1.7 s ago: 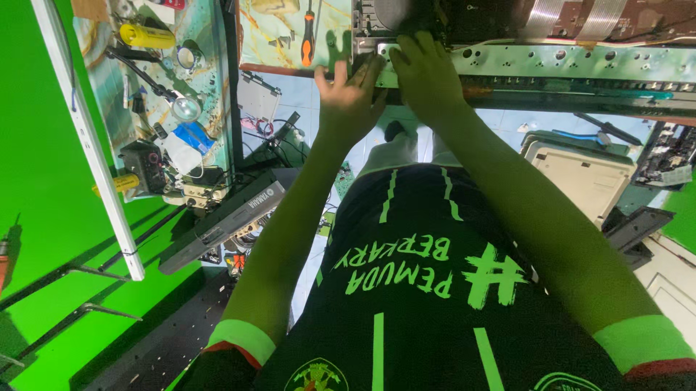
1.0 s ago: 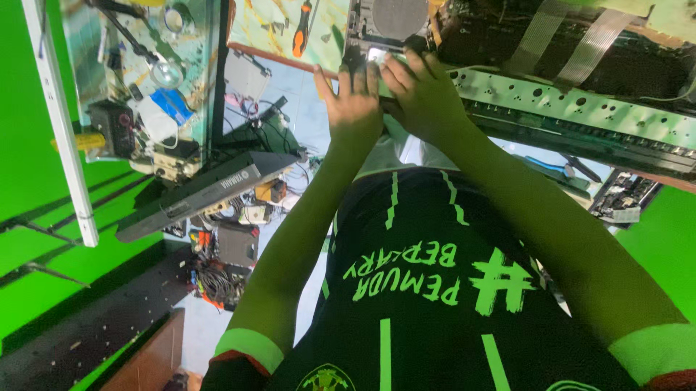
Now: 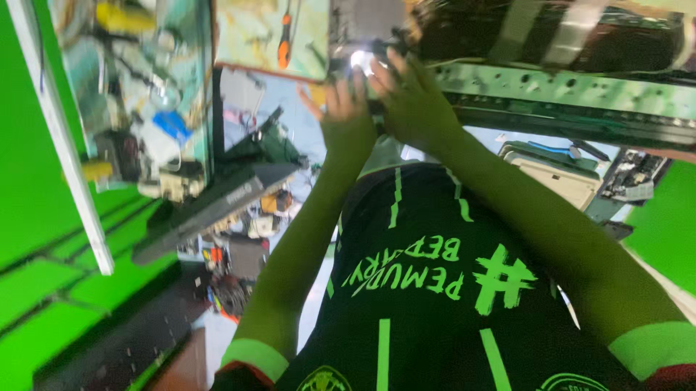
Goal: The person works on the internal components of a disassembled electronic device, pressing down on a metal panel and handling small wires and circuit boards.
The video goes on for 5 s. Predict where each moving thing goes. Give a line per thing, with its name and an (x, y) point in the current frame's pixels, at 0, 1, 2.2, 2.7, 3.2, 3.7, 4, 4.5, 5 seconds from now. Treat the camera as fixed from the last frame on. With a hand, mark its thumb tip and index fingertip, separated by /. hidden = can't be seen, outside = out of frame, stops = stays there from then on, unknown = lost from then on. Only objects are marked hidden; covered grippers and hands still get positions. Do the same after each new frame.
left hand: (361, 95)/(353, 64) (421, 130)/(419, 86) (468, 114)/(454, 70) (494, 123)/(500, 76) (492, 129)/(508, 81) (486, 125)/(499, 76) (482, 125)/(499, 78) (500, 107)/(502, 90) (548, 103)/(558, 77)
right hand: (386, 111)/(374, 78) (423, 121)/(464, 78) (495, 129)/(528, 87) (516, 130)/(556, 90) (514, 126)/(552, 86) (516, 123)/(549, 85) (514, 124)/(553, 79) (539, 103)/(545, 92) (609, 92)/(597, 83)

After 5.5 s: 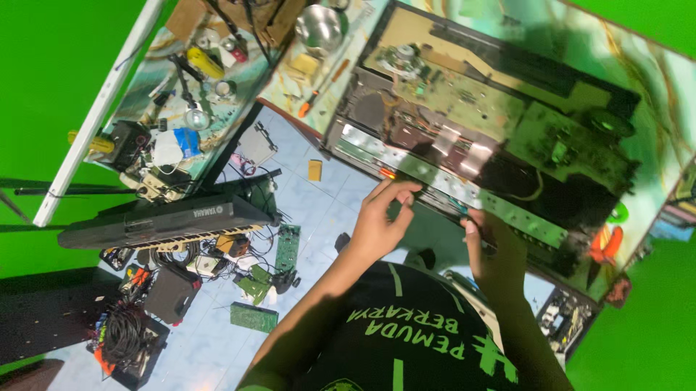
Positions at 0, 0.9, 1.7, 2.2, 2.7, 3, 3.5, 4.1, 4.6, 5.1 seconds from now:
small dark screws: hidden hidden hidden hidden hidden hidden hidden hidden (346, 94) (331, 88)
left hand: (407, 207)/(415, 187) (289, 175)/(287, 181) (307, 109)/(310, 101) (337, 103)/(340, 97) (348, 114)/(352, 113) (349, 113)/(351, 113) (350, 114)/(351, 114) (351, 109)/(349, 110) (342, 95)/(341, 94) (327, 87)/(336, 95)
right hand: (471, 228)/(472, 215) (371, 171)/(378, 165) (360, 119)/(367, 116) (347, 108)/(354, 105) (350, 129)/(356, 126) (348, 128)/(356, 122) (347, 125)/(353, 119) (344, 127)/(354, 119) (347, 101)/(349, 96) (331, 96)/(335, 87)

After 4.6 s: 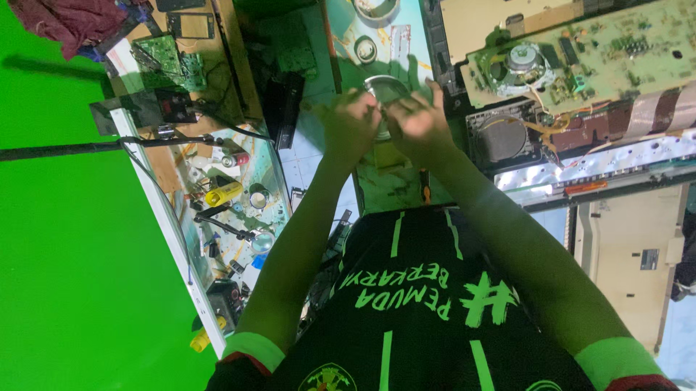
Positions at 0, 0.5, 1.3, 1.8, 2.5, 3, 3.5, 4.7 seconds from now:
small dark screws: (381, 108) (383, 124) (384, 140) (466, 169) (517, 188) (476, 165) (378, 144) (337, 124)
left hand: (376, 111)/(372, 111) (381, 127)/(389, 124) (380, 144)/(384, 145) (463, 164)/(467, 168) (521, 187)/(520, 192) (466, 167)/(467, 162) (368, 147)/(378, 136) (339, 127)/(338, 127)
right hand: (391, 116)/(388, 108) (393, 133)/(388, 120) (392, 146)/(393, 139) (479, 174)/(480, 169) (548, 204)/(548, 203) (485, 169)/(488, 164) (384, 145)/(385, 139) (394, 136)/(395, 139)

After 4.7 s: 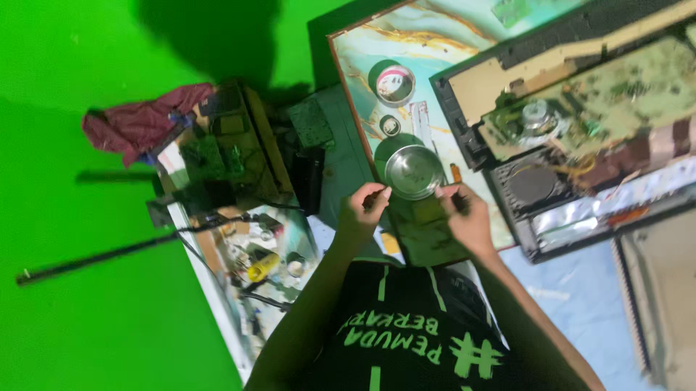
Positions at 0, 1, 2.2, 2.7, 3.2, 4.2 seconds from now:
small dark screws: (386, 190) (444, 240) (494, 275) hidden hidden hidden
left hand: (389, 193)/(386, 193) (444, 242)/(444, 239) (494, 280)/(491, 273) (480, 277)/(497, 271) (482, 240)/(517, 220) (462, 226)/(496, 218)
right hand: (440, 193)/(441, 195) (486, 284)/(485, 278) (550, 324)/(546, 320) (529, 302)/(546, 285) (504, 242)/(528, 222) (504, 252)/(513, 236)

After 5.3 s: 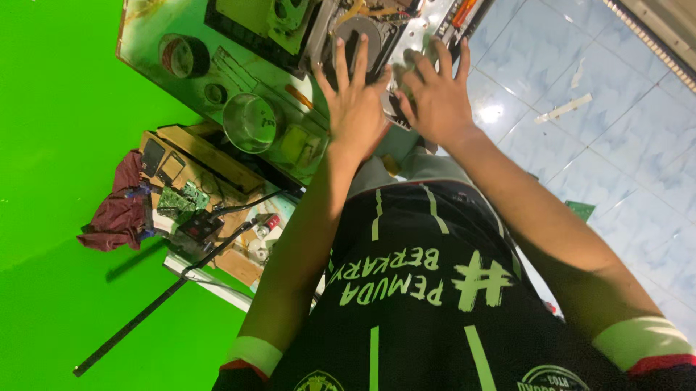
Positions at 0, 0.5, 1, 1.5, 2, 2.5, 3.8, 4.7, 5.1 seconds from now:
left hand: (374, 95)/(389, 68) (366, 99)/(389, 73) (359, 104)/(378, 79) (374, 110)/(378, 83) (381, 107)/(378, 81) (379, 102)/(380, 74) (399, 113)/(398, 82) (394, 112)/(409, 82) (389, 112)/(408, 79)
right hand: (402, 94)/(404, 68) (409, 79)/(413, 45) (410, 92)/(411, 55) (412, 94)/(411, 57) (410, 91)/(410, 55) (412, 87)/(412, 51) (409, 121)/(421, 85) (410, 120)/(421, 82) (411, 116)/(417, 79)

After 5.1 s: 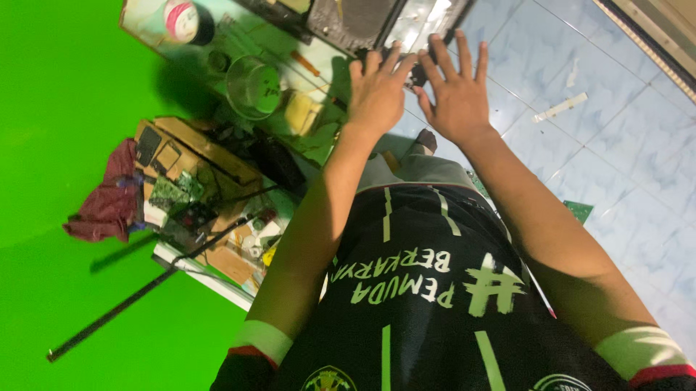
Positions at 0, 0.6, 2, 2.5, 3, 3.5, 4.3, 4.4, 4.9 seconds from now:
left hand: (394, 87)/(416, 52) (298, 138)/(292, 115) (270, 143)/(269, 117) (261, 128)/(258, 109) (259, 93)/(236, 66) (263, 101)/(247, 71) (260, 98)/(240, 64) (256, 94)/(224, 53) (238, 106)/(222, 90)
right hand: (418, 90)/(424, 53) (420, 97)/(430, 59) (323, 153)/(332, 110) (311, 142)/(321, 115) (292, 139)/(296, 120) (297, 138)/(299, 119) (309, 147)/(310, 127) (313, 157)/(313, 133) (344, 152)/(346, 136)

